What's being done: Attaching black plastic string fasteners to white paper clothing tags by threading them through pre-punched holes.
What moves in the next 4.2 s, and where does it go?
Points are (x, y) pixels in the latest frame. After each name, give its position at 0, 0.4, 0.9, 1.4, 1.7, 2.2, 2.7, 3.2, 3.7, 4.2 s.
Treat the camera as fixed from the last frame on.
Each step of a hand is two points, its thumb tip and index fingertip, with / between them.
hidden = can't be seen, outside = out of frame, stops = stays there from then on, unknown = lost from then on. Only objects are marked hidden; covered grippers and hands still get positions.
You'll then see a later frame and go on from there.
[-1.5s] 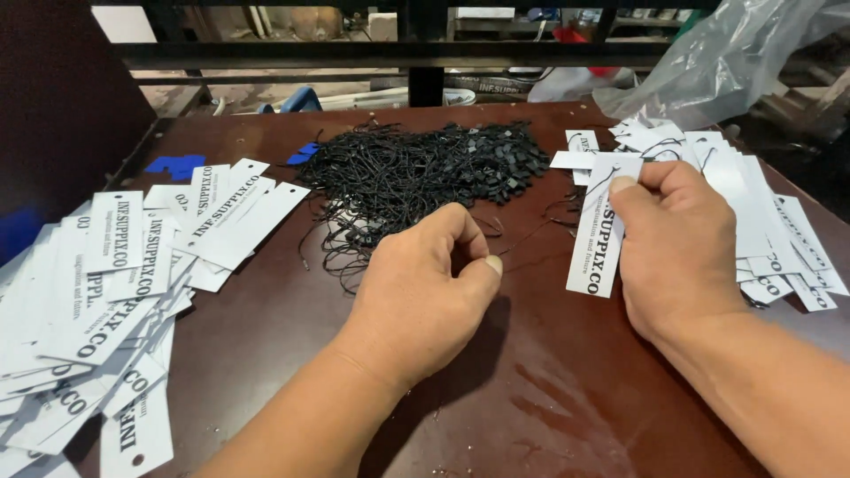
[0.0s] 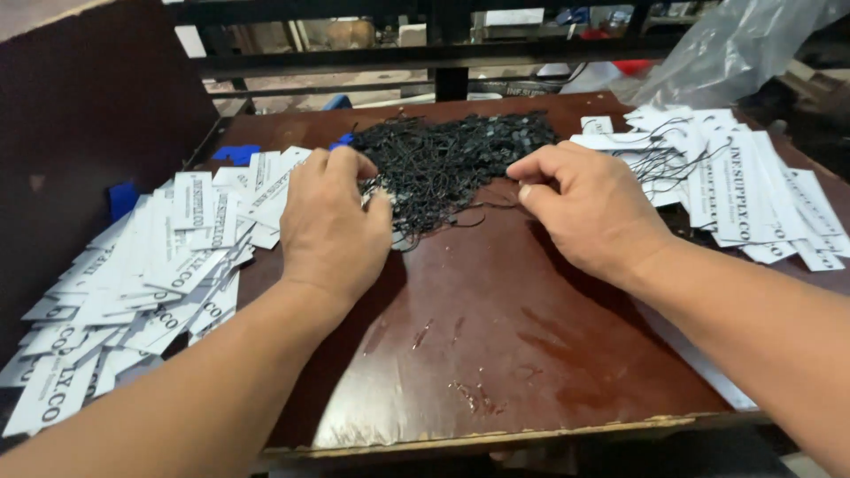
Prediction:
left hand: (378, 190)/(371, 174) (389, 203)/(377, 183) (398, 205)/(397, 183) (489, 198)/(487, 170) (487, 206)/(488, 186) (489, 204)/(492, 179) (492, 211)/(509, 156) (469, 189)/(469, 193) (429, 176)/(437, 181) (440, 165)/(441, 174)
right hand: (530, 189)/(511, 179) (466, 204)/(458, 190) (479, 208)/(480, 211) (510, 185)/(504, 188) (516, 179)/(500, 178) (512, 175)/(496, 173) (526, 194)/(513, 185) (597, 146)/(582, 146) (645, 143)/(640, 128) (634, 164)/(611, 155)

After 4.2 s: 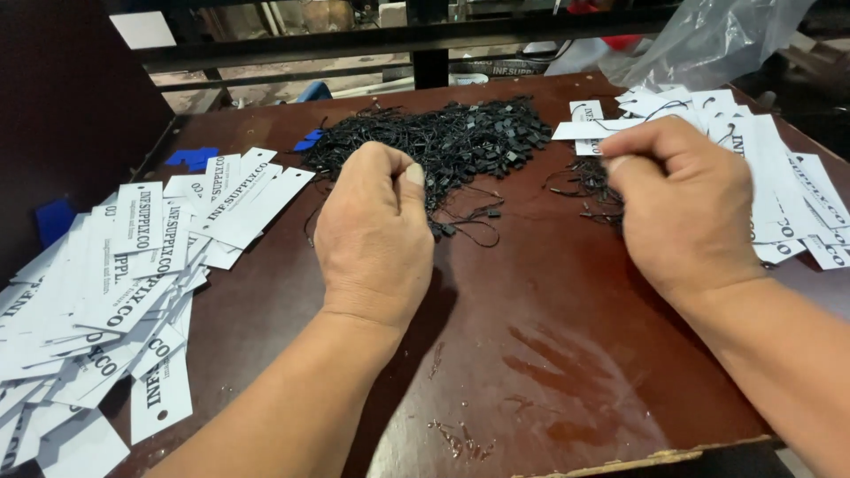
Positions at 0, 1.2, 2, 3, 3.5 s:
left hand: (409, 172)/(410, 183) (467, 203)/(453, 220) (467, 202)/(449, 216) (172, 212)/(145, 226) (135, 200)/(74, 200)
right hand: (626, 163)/(600, 154) (482, 227)/(487, 233) (505, 198)/(506, 214) (507, 206)/(508, 225) (509, 206)/(509, 227)

